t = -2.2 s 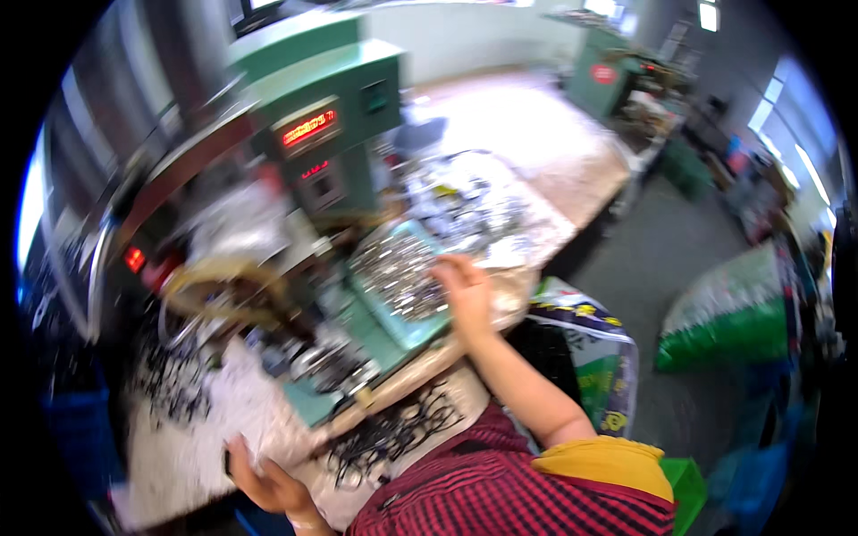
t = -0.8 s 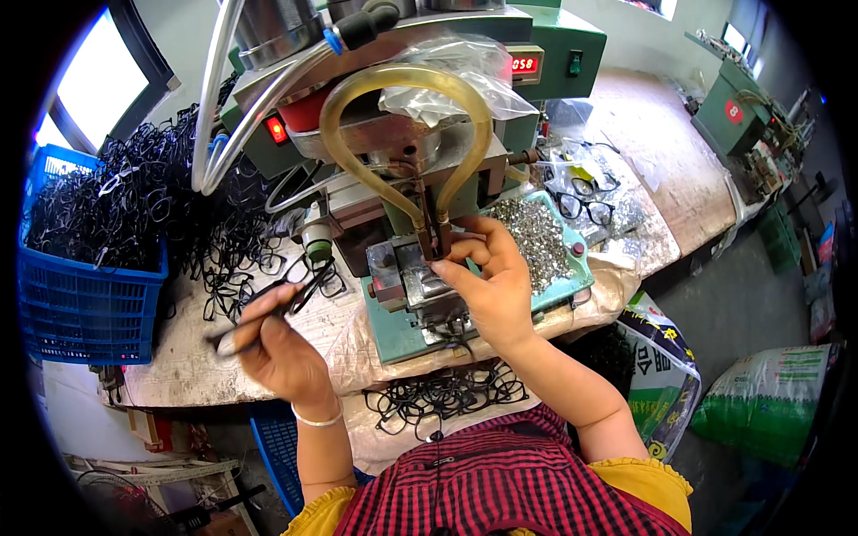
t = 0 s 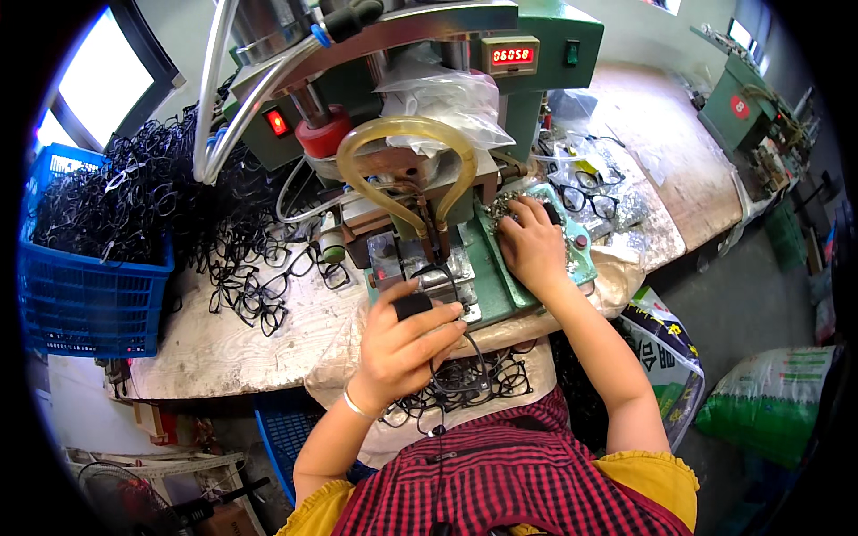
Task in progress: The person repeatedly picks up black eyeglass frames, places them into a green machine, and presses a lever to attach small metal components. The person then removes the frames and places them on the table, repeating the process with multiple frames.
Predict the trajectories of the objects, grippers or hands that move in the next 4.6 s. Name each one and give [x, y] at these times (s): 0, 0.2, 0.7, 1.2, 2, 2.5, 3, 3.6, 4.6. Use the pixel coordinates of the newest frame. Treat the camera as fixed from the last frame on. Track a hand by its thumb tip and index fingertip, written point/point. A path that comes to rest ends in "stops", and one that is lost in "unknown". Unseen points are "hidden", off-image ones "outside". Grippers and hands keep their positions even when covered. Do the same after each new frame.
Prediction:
black eyeglass frame: hidden hidden [310, 240] [307, 248] [455, 326] [450, 325] [450, 325] [450, 325] hidden
black eyeglass frame: hidden hidden hidden [326, 284] [326, 284] [326, 284] [326, 284] [325, 291] [452, 324]
left hand: [455, 342]/[459, 327] [345, 353]/[337, 340] [323, 243]/[312, 246] [315, 251]/[308, 252] [433, 359]/[457, 337] [367, 360]/[372, 340] [311, 265]/[314, 256] [314, 289]/[319, 272] [446, 341]/[465, 326]
right hand: [510, 236]/[511, 227] [560, 240]/[561, 239] [531, 232]/[532, 223] [466, 250]/[472, 224] [533, 248]/[536, 237] [521, 230]/[521, 222] [532, 221]/[532, 213] [480, 253]/[476, 242] [523, 252]/[524, 243]

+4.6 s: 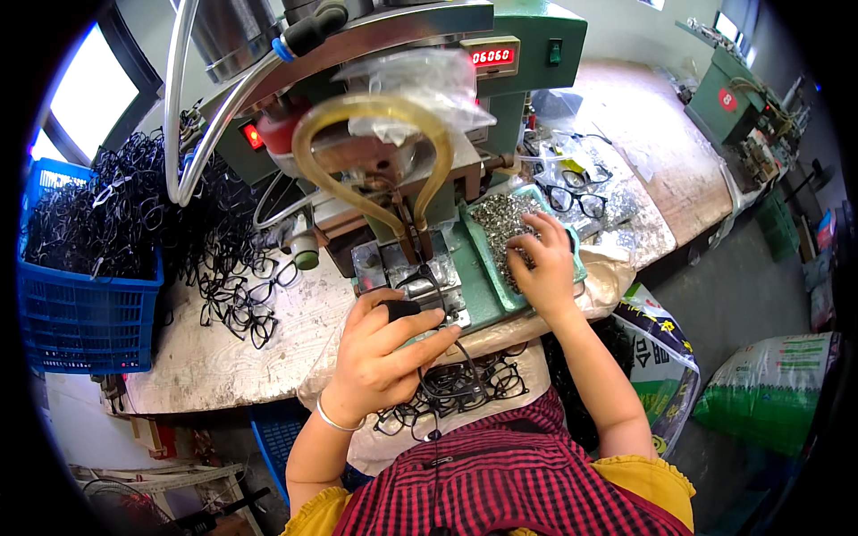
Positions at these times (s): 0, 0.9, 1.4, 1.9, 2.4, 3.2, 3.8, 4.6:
black eyeglass frame: hidden hidden [239, 310] [260, 343] [442, 333] [439, 335] [439, 335] hidden
black eyeglass frame: hidden hidden hidden hidden hidden hidden [297, 297] [441, 334]
left hand: [435, 349]/[453, 334] [276, 283]/[277, 272] [238, 307]/[234, 307] [271, 349]/[270, 326] [445, 351]/[455, 335] [265, 288]/[265, 282] [292, 287]/[304, 282] [441, 347]/[452, 332]
right hand: [511, 254]/[512, 246] [528, 229]/[530, 223] [481, 262]/[481, 244] [431, 271]/[444, 222] [514, 251]/[517, 245] [513, 220]/[513, 211] [448, 260]/[455, 231] [511, 249]/[514, 234]

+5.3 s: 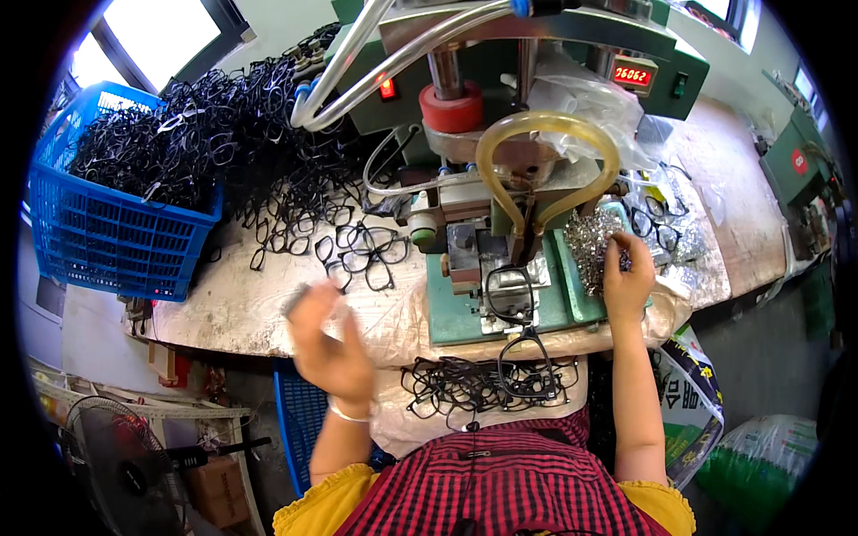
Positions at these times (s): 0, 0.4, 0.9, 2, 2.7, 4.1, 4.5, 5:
black eyeglass frame: hidden [359, 258] [373, 257] [513, 327] [510, 326] hidden hidden hidden
black eyeglass frame: hidden hidden hidden hidden [321, 257] [507, 324] [516, 326] [508, 331]
left hand: [368, 307]/[356, 290] [358, 253]/[366, 244] [366, 249]/[377, 248] [512, 344]/[530, 331] [332, 269]/[329, 263] [508, 344]/[519, 335] [517, 351]/[524, 332] [363, 271]/[357, 248]
right hand: [613, 244]/[616, 237] [618, 264]/[621, 257] [541, 256]/[551, 231] [600, 258]/[603, 251] [604, 258]/[606, 251] [581, 260]/[586, 244] [611, 257]/[615, 254] [625, 249]/[625, 245]

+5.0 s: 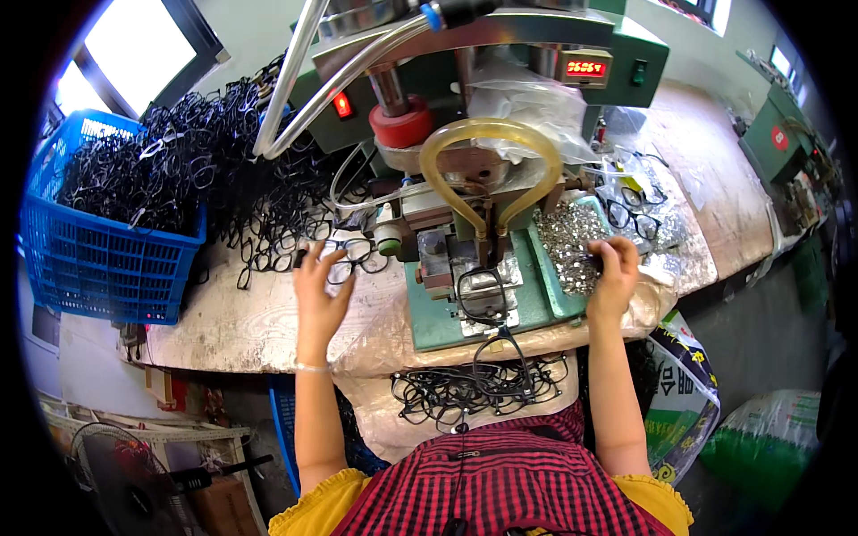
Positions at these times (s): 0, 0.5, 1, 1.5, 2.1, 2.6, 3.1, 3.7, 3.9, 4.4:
black eyeglass frame: [357, 267] [341, 287] [360, 269] [380, 228] [501, 324] [497, 332] [497, 332] [497, 332] [497, 332] hidden
black eyeglass frame: hidden hidden hidden hidden hidden [258, 253] [280, 265] [316, 260] [327, 262] [497, 330]
left hand: [351, 279]/[345, 256] [336, 291]/[335, 286] [351, 276]/[350, 269] [369, 255]/[367, 235] [493, 345]/[507, 335] [333, 305]/[328, 289] [280, 244]/[275, 251] [327, 260]/[321, 254] [320, 247]/[321, 256] [503, 311]/[512, 330]
right hand: [608, 246]/[607, 242] [599, 289]/[601, 280] [510, 257]/[527, 223] [498, 256]/[511, 217] [581, 259]/[584, 249] [612, 245]/[617, 231] [608, 246]/[612, 236] [523, 254]/[533, 223] [512, 260]/[532, 220] [560, 258]/[564, 234]

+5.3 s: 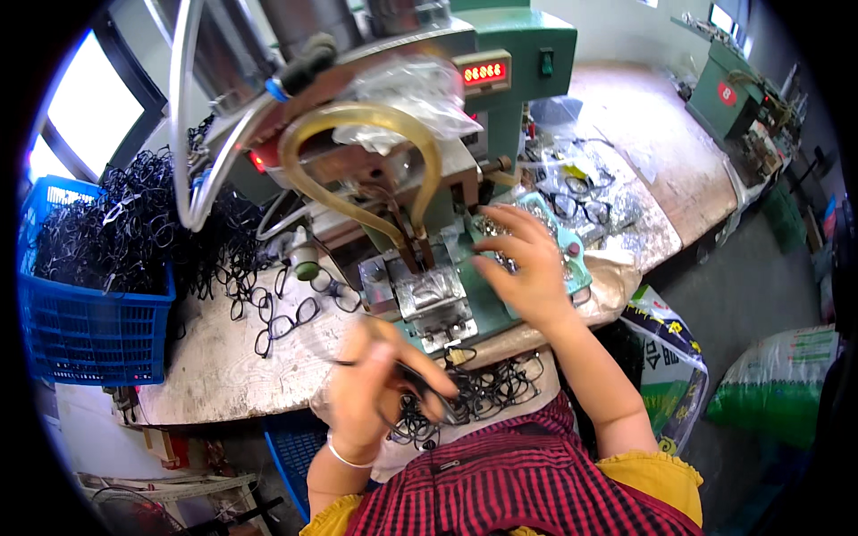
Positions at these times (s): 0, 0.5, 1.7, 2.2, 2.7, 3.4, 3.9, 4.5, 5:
black eyeglass frame: [389, 375] [444, 342] [445, 346] [445, 346] hidden hidden hidden hidden hidden
black eyeglass frame: [295, 319] [295, 319] [292, 315] [300, 305] [440, 344] [445, 343] [445, 343] [445, 343] hidden
black eyeglass frame: [264, 327] [264, 327] [264, 327] [264, 327] [264, 327] [263, 321] [251, 332] [282, 322] [392, 364]
left hand: [375, 341]/[394, 343] [453, 316]/[464, 332] [335, 330]/[336, 322] [291, 288]/[297, 281] [445, 317]/[464, 340] [277, 344]/[271, 339] [254, 327]/[254, 331] [280, 311]/[290, 307] [443, 386]/[396, 374]
right hand: [480, 259]/[485, 247] [546, 242]/[545, 237] [527, 283]/[524, 272] [442, 273]/[452, 232] [519, 256]/[522, 239] [566, 242]/[556, 237] [558, 261]/[559, 254] [451, 267]/[459, 238] [461, 287]/[458, 246]

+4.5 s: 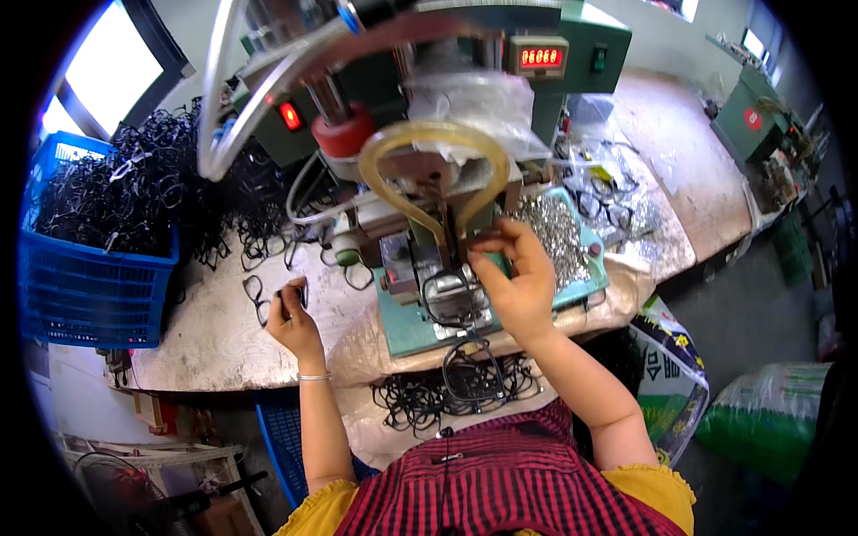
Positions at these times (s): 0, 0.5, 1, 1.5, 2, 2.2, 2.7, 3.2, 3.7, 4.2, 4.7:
black eyeglass frame: [287, 297] [413, 351] [463, 326] [461, 333] [461, 333] [461, 333] [461, 333] hidden hidden hidden hidden
black eyeglass frame: [257, 300] [257, 300] [257, 300] [257, 300] [291, 309] [285, 280] [301, 289] [460, 332] [467, 332] stops
left hand: [286, 286]/[297, 282] [463, 377]/[414, 362] [487, 374]/[473, 359] [231, 307]/[231, 290] [302, 315]/[299, 309] [296, 285]/[295, 275] [295, 295]/[301, 280] [467, 346]/[471, 335] [469, 345]/[479, 335] [314, 272]/[313, 242] [286, 258]/[282, 259]
right hand: [473, 254]/[484, 225] [483, 275]/[483, 233] [523, 259]/[524, 248] [574, 233]/[574, 226] [572, 265]/[573, 257] [513, 263]/[513, 252] [463, 261]/[480, 221] [533, 250]/[537, 235] [526, 243]/[532, 236] [546, 227]/[545, 220] [567, 264]/[566, 254]

